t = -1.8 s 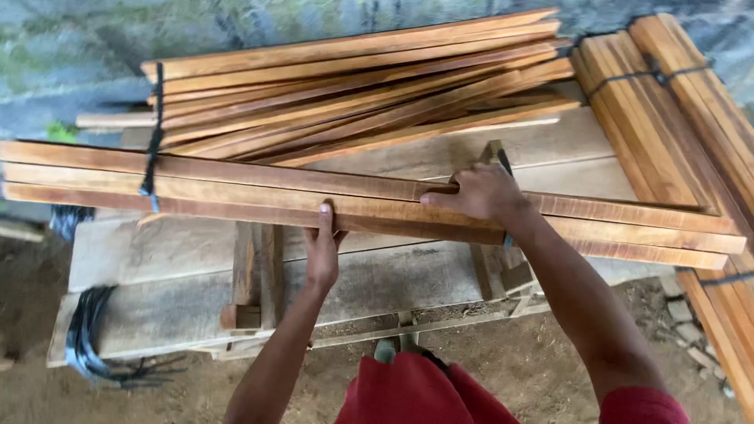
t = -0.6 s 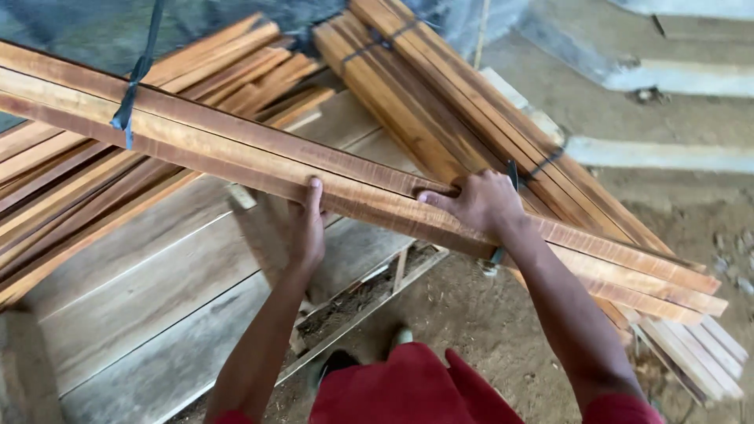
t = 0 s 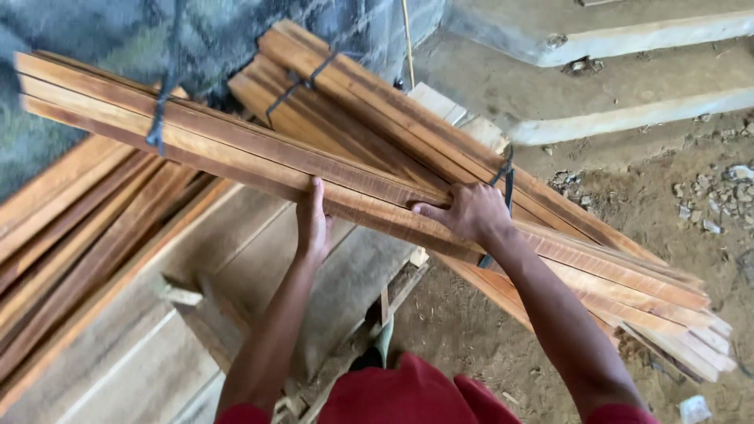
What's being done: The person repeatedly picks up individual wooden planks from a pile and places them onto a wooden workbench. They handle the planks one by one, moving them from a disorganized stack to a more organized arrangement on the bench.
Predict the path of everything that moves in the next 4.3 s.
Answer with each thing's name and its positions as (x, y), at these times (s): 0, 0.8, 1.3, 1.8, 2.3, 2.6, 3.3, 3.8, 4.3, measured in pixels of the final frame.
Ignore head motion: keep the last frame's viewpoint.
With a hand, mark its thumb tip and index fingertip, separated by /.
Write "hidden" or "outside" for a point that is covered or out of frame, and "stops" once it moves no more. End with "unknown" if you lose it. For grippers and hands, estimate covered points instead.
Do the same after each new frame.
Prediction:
tied bundle of wooden planks: (357, 198) (391, 131) (405, 119) (413, 127) (410, 133) (412, 128) (414, 134) (432, 145) (258, 153)
left hand: (320, 172)/(309, 176) (345, 124)/(324, 151) (352, 115)/(341, 130) (387, 136)/(355, 143) (389, 142)/(357, 145) (391, 137)/(363, 137) (382, 148)/(353, 147) (402, 166)/(391, 144) (393, 198)/(394, 172)
right hand: (417, 215)/(455, 213) (415, 181)/(446, 165) (416, 173)/(448, 158) (417, 184)/(439, 157) (412, 181)/(429, 156) (413, 181)/(429, 153) (408, 180)/(426, 156) (415, 187)/(413, 153) (416, 187)/(424, 155)

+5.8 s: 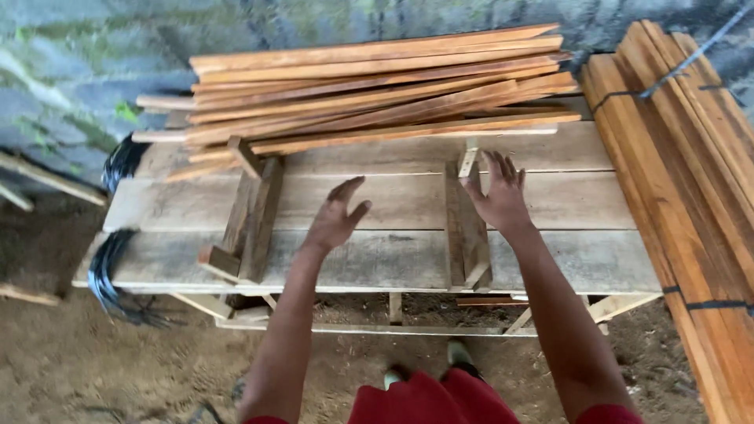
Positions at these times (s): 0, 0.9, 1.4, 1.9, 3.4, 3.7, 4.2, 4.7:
left hand: (369, 206)/(363, 182) (317, 174)/(312, 156) (268, 132)/(269, 111) (290, 93)/(282, 71) (328, 73)/(322, 72) (333, 88)/(321, 70) (332, 91)/(320, 90) (331, 99)/(325, 99)
right hand: (462, 180)/(481, 149) (437, 147)/(452, 120) (433, 136)/(449, 111) (429, 83)/(442, 53) (425, 75)/(432, 65) (416, 77)/(427, 57) (402, 69)/(425, 81) (404, 85)/(420, 86)

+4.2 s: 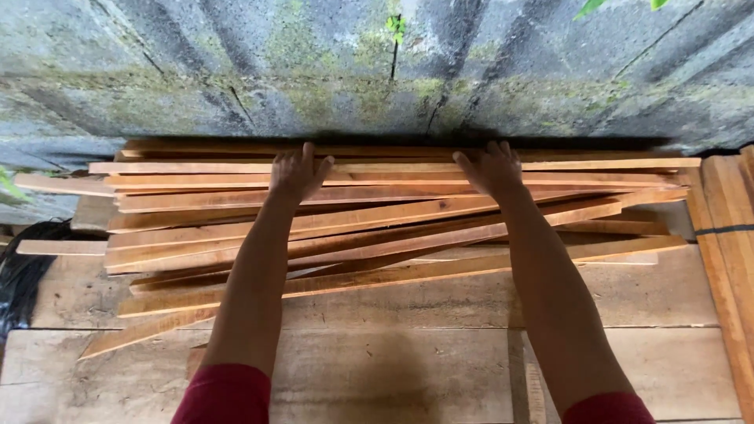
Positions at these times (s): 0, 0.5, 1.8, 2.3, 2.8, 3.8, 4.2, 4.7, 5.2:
thin light orange wooden plank: hidden hidden hidden (401, 257) (401, 257) (402, 273) (409, 276) (417, 268) (418, 284)
long brown-orange wooden plank: (398, 168) (408, 185) (401, 264) (417, 268) (417, 284) stops
left hand: (330, 163)/(309, 158) (329, 183)/(317, 173) (323, 219)/(321, 191) (312, 221)/(316, 209) (313, 265)/(309, 239) (331, 268)/(316, 250) (335, 281)/(328, 275) (320, 269)/(314, 261) (302, 262)/(296, 255)
right hand: (451, 156)/(478, 163) (450, 180)/(469, 170) (449, 254)/(466, 245) (468, 248)/(475, 233) (474, 278)/(481, 245) (459, 286)/(472, 265) (474, 276)/(476, 274) (481, 275)/(485, 255) (503, 276)/(512, 264)

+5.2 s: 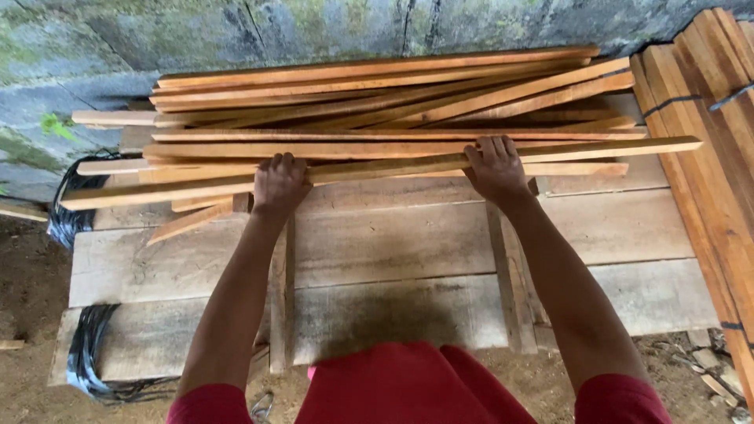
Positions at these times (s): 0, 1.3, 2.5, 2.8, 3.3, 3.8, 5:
thin light orange wooden plank: (395, 167) (401, 257) (399, 309) (399, 305) (393, 300) (397, 303) (401, 291)
left hand: (303, 179)/(297, 168) (336, 265)/(311, 253) (335, 301)/(326, 304) (335, 304)/(329, 301) (382, 304)/(376, 288) (320, 290)/(313, 303) (354, 288)/(346, 286)
right hand: (465, 161)/(470, 149) (461, 258)/(475, 236) (467, 302)/(469, 301) (467, 300)/(469, 296) (383, 314)/(391, 292) (474, 281)/(486, 294) (439, 283)/(445, 288)

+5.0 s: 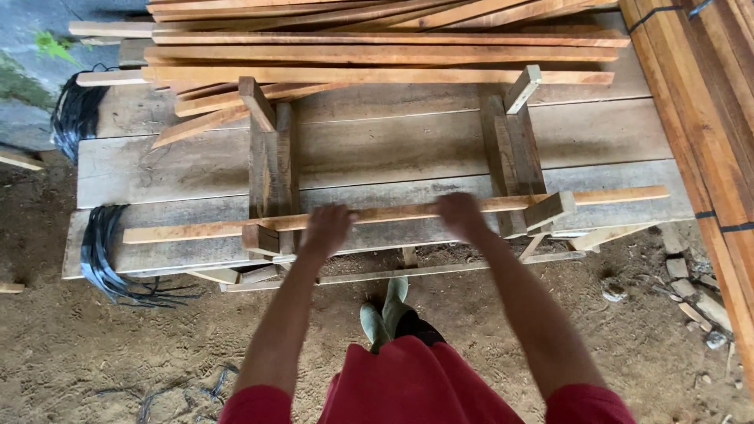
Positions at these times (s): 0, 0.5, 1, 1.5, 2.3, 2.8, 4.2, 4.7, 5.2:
thin light orange wooden plank: (398, 213) (395, 199) (388, 200) (395, 198) (395, 197) (388, 195) (393, 193) (401, 189) (401, 189)
left hand: (353, 217)/(345, 218) (330, 206)/(328, 196) (311, 204)/(309, 205) (325, 213)/(316, 204) (323, 212)/(321, 203) (327, 210)/(313, 199) (337, 204)/(334, 196) (333, 186)/(328, 182) (310, 130)/(306, 119)
right hand: (435, 210)/(440, 216) (475, 190)/(476, 183) (473, 197)/(483, 192) (472, 199)/(481, 179) (471, 203)/(475, 186) (467, 196)/(471, 189) (439, 199)/(444, 191) (455, 168)/(456, 167) (450, 100)/(456, 91)

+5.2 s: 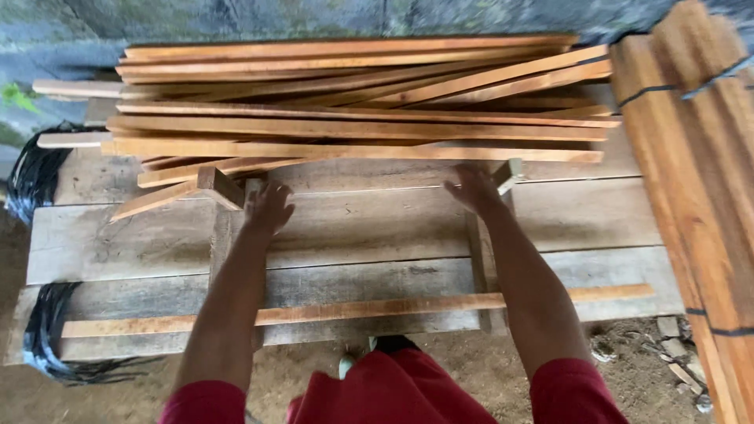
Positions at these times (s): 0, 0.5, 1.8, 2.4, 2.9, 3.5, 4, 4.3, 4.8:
long orange wooden plank: (359, 151) (364, 171) (370, 181) (370, 283) (380, 315) (379, 307) (378, 315) (377, 329) (382, 319)
left hand: (290, 206)/(287, 194) (290, 186)/(290, 164) (287, 199)/(250, 172) (285, 275)/(267, 255) (303, 301)/(295, 284) (283, 299)/(283, 278) (282, 299)/(269, 274) (292, 318)/(276, 299) (282, 315)/(277, 302)
right hand: (443, 182)/(450, 169) (437, 185)/(441, 168) (445, 183)/(461, 156) (448, 267)/(461, 244) (456, 298)/(461, 277) (476, 301)/(477, 284) (482, 295)/(488, 282) (473, 311)/(472, 293) (482, 309)/(487, 290)

